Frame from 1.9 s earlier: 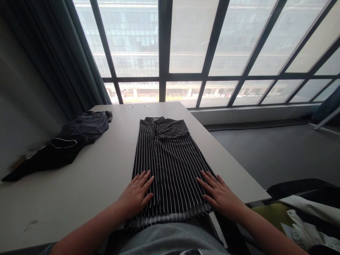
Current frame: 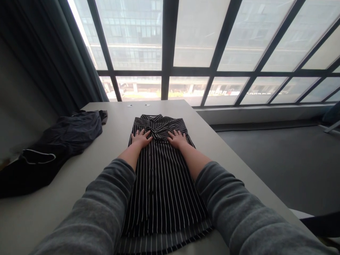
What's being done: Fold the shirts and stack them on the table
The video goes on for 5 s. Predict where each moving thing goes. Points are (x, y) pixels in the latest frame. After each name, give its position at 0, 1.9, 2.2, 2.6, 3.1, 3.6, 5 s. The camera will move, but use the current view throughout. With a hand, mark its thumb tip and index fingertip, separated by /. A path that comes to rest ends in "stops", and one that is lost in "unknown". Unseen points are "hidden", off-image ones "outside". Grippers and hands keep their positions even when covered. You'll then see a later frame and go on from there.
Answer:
black shirt with white stripes: (162, 169) (166, 167) (164, 166) (154, 165) (152, 167) stops
right hand: (167, 137)/(169, 131) (184, 126)/(183, 125) (181, 120)/(180, 122) (163, 116)/(163, 116) (152, 131)/(154, 125) (155, 139)/(156, 131) (154, 226)/(156, 225)

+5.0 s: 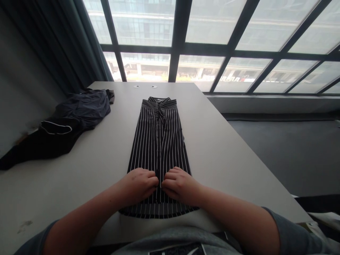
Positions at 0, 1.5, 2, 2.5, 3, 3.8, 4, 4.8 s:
black shirt with white stripes: (159, 144) (159, 148) (159, 148) (160, 147) (161, 150) (162, 156) (162, 157) (162, 145)
left hand: (153, 187)/(152, 188) (150, 176)/(157, 163) (152, 177)/(158, 162) (154, 186)/(162, 169) (122, 200)/(133, 195) (124, 207)/(136, 205) (126, 208)/(136, 207) (131, 151)/(131, 149)
right hand: (162, 190)/(163, 189) (159, 126)/(162, 119) (156, 133)/(157, 125) (179, 185)/(167, 180) (204, 203)/(192, 206) (203, 201)/(193, 197) (207, 200)/(196, 194) (196, 150)/(191, 146)

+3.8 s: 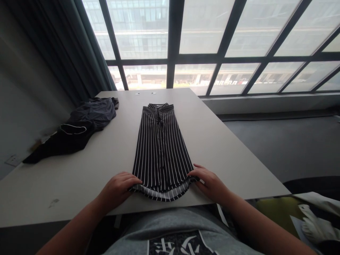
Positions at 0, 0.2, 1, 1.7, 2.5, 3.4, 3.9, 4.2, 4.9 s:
black shirt with white stripes: (161, 146) (161, 146) (161, 136) stops
left hand: (131, 185)/(141, 184) (133, 186)/(141, 185) (135, 142)/(135, 142) (141, 139)/(140, 136) (139, 163)/(141, 151) (137, 156)/(137, 154) (147, 142)/(145, 136) (141, 142)/(140, 142) (155, 144)/(155, 137)
right hand: (196, 180)/(187, 177) (198, 178)/(189, 174) (188, 139)/(184, 137) (183, 138)/(181, 136) (188, 157)/(186, 151) (190, 157)/(189, 158) (182, 142)/(181, 138) (184, 139)/(183, 140) (175, 141)/(172, 135)

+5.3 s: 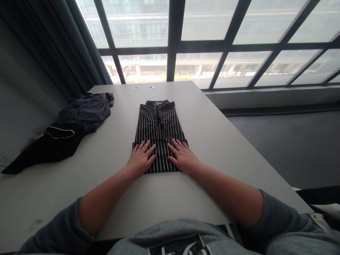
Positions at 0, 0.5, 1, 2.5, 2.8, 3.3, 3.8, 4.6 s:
black shirt with white stripes: (159, 137) (159, 138) (159, 143) (164, 160) stops
left hand: (155, 156)/(155, 145) (147, 152)/(149, 142) (148, 159)/(150, 147) (159, 124)/(156, 118) (150, 119)/(149, 115) (145, 115)/(139, 108) (150, 115)/(148, 114) (148, 110)/(144, 107)
right hand: (167, 157)/(168, 144) (170, 154)/(170, 142) (171, 161)/(171, 147) (166, 123)/(168, 117) (172, 118)/(174, 113) (174, 117)/(173, 110) (172, 113)/(172, 111) (171, 108)/(173, 107)

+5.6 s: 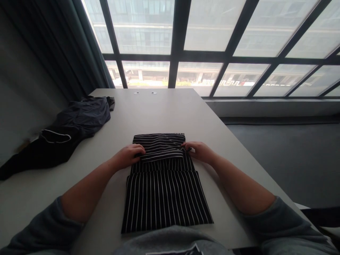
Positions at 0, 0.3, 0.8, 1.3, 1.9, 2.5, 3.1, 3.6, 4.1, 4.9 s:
left hand: (138, 158)/(144, 157) (139, 156)/(145, 155) (134, 136)/(134, 135) (140, 136)/(138, 136) (138, 131)/(138, 133) (140, 132)/(140, 131) (145, 137)/(145, 132) (137, 149)/(136, 144) (155, 157)/(157, 146) (166, 134)/(165, 134)
right hand: (190, 153)/(187, 153) (191, 151)/(186, 151) (187, 138)/(186, 135) (183, 133)/(180, 133) (183, 130)/(181, 131) (182, 130)/(180, 129) (168, 142)/(170, 133) (192, 146)/(184, 143) (188, 144)/(184, 142) (186, 142)/(185, 144)

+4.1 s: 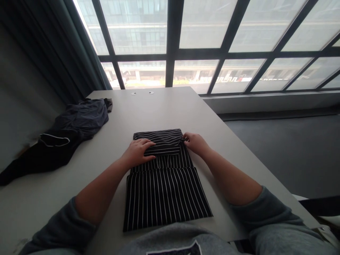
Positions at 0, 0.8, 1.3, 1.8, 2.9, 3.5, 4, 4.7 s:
left hand: (154, 155)/(156, 144) (164, 132)/(163, 132) (173, 141)/(175, 141) (174, 142)/(171, 144) (169, 136)/(165, 123) (168, 141)/(170, 138) (142, 154)/(151, 147) (129, 152)/(130, 147)
right hand: (186, 141)/(183, 139) (184, 139)/(184, 141) (186, 140)/(179, 135) (180, 138)/(180, 136) (189, 143)/(181, 141) (187, 142)/(175, 136) (179, 152)/(168, 150) (185, 147)/(170, 146)

